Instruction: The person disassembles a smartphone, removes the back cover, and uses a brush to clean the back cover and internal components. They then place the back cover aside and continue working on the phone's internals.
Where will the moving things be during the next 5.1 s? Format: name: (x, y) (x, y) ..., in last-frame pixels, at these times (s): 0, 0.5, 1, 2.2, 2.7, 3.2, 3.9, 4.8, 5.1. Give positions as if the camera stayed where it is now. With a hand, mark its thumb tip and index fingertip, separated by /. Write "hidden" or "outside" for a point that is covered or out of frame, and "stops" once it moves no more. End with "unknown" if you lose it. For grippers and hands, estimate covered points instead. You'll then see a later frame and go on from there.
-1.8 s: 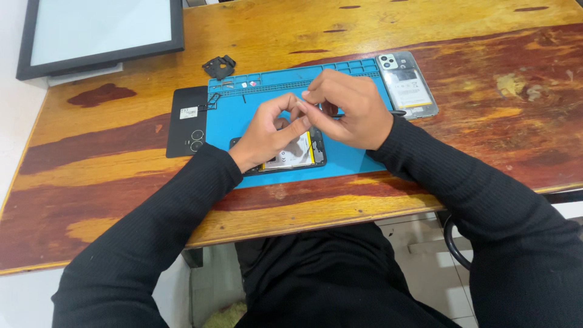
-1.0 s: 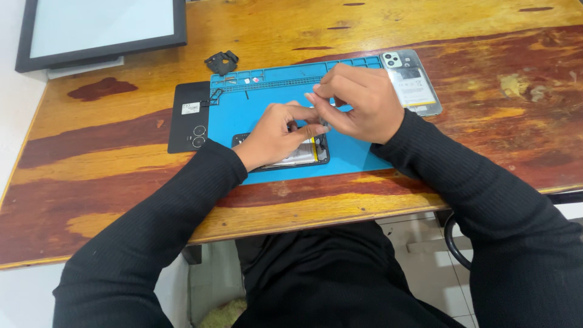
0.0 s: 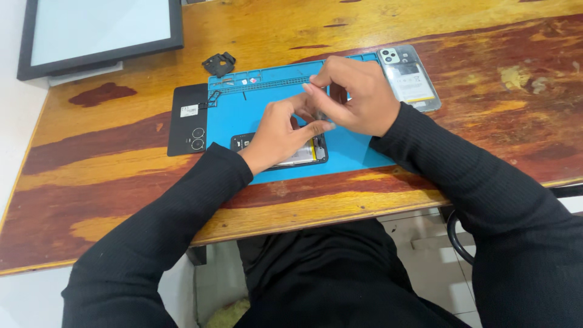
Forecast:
gray precision screwdriver: (322, 104) (321, 103) (320, 106) (320, 108) (318, 107) (325, 116) (322, 117) (323, 126) (322, 126)
left hand: (330, 125)/(324, 114) (320, 119)/(320, 114) (319, 127)/(313, 109) (324, 131)/(309, 109) (325, 130)/(316, 113) (328, 143)/(322, 136) (328, 145)/(320, 135) (325, 152)/(323, 132) (322, 153)/(327, 111)
right hand: (309, 89)/(321, 88) (308, 91)/(320, 92) (305, 100)/(316, 100) (304, 92)/(321, 93) (309, 86)/(326, 89) (311, 91)/(328, 96) (307, 94)/(324, 99) (308, 108)/(337, 119) (307, 107)/(337, 118)

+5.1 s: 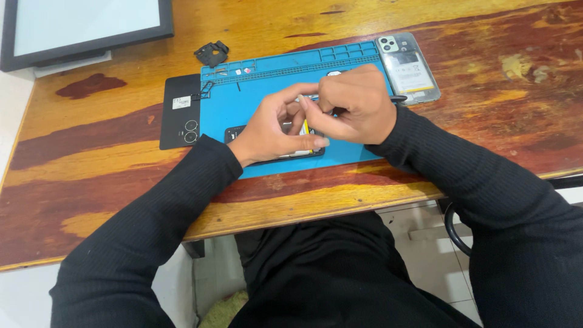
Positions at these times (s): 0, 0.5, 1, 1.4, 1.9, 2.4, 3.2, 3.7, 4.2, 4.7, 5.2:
left hand: (321, 148)/(326, 105) (325, 156)/(319, 122) (322, 150)/(321, 130) (318, 146)/(319, 133) (320, 147)/(299, 141) (317, 148)/(322, 129) (313, 144)/(318, 134) (315, 139)/(322, 129) (317, 139)/(319, 127) (312, 135)/(296, 122) (316, 141)/(296, 129)
right hand: (305, 100)/(336, 112) (304, 102)/(334, 113) (302, 104)/(332, 115) (302, 108)/(328, 116) (302, 109)/(329, 118) (307, 90)/(337, 108) (306, 96)/(331, 112) (301, 99)/(330, 111) (300, 103)/(325, 112) stops

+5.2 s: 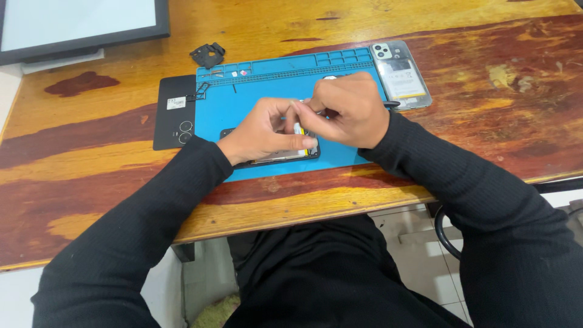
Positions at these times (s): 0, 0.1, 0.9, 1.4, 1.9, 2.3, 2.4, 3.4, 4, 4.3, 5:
opened black smartphone with exposed battery: (271, 143) (271, 143) (271, 143) (271, 143) (270, 144) (269, 143) (267, 142) (274, 128) (283, 129) stops
gray precision screwdriver: (313, 121) (313, 120) (312, 121) (315, 120) (315, 121) (319, 114) (320, 113) (318, 115) (315, 106) (314, 108) (300, 121)
left hand: (311, 143)/(291, 131) (309, 145)/(304, 121) (314, 147)/(304, 132) (294, 174)/(291, 122) (275, 165)/(286, 110) (274, 162)/(263, 120) (273, 160)/(258, 120) (284, 150)/(243, 89) (282, 172)/(274, 99) (281, 176)/(274, 99) (271, 189)/(275, 99)
right hand: (297, 104)/(321, 112) (298, 104)/(321, 112) (297, 107)/(319, 113) (294, 109)/(316, 114) (295, 104)/(319, 111) (304, 84)/(335, 101) (305, 82)/(335, 99) (299, 88)/(326, 99) (295, 100)/(312, 96) (293, 107)/(309, 99) (287, 125)/(301, 113)

